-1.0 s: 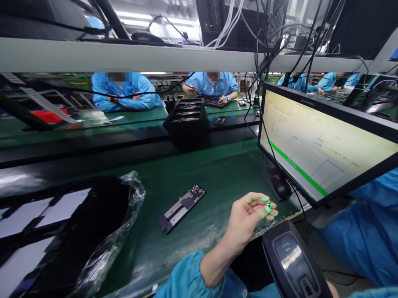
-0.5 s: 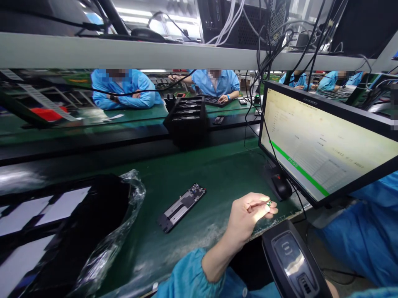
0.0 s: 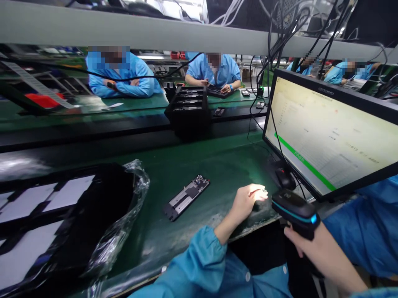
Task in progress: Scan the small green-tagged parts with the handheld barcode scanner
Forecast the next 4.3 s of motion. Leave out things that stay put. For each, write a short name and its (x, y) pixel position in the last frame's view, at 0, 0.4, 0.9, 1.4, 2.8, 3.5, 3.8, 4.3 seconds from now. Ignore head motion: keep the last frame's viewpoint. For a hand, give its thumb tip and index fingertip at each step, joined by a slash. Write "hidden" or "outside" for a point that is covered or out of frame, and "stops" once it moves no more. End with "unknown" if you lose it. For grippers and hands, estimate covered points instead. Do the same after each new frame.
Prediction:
black handheld barcode scanner: (298, 219) (282, 194) (275, 191) (274, 188) (269, 189) (277, 185) (274, 186) (268, 189)
tiny tagged phone part: (264, 193) (253, 193) stops
left hand: (263, 192)/(265, 189) (256, 191)/(253, 191) (256, 191)/(253, 190) (255, 192)/(252, 190) (254, 192)/(253, 189) (258, 192)/(253, 191) stops
right hand: (285, 231)/(290, 236) (266, 196)/(279, 204) (261, 194)/(270, 196) (260, 195)/(270, 199) (257, 195)/(265, 197) (262, 192)/(273, 192) (261, 193)/(271, 193) (257, 196)/(266, 200)

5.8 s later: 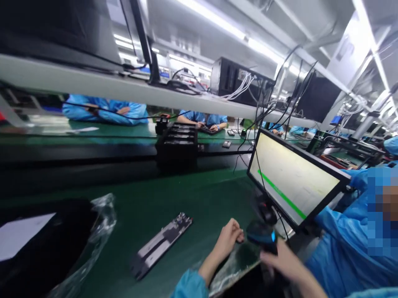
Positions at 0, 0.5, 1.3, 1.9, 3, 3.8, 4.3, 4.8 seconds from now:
black handheld barcode scanner: hidden hidden (258, 239) (257, 236) (254, 239) (265, 238) (271, 240) (277, 246)
tiny tagged phone part: (240, 233) (237, 255) (231, 244) stops
left hand: (244, 229)/(237, 231) (237, 250)/(241, 251) (229, 246)/(233, 241) (230, 245)/(233, 241) (228, 247)/(232, 240) (234, 244)/(231, 240) stops

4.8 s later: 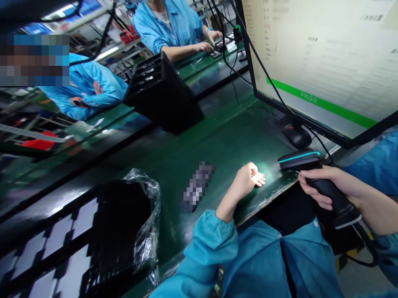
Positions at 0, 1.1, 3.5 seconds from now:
black handheld barcode scanner: (315, 177) (285, 178) hidden
tiny tagged phone part: (257, 176) (259, 177) (254, 185)
left hand: (263, 176)/(256, 174) (262, 177)/(256, 175) (256, 183)/(259, 180)
right hand: (300, 172)/(306, 183) (264, 180)/(278, 187) unknown

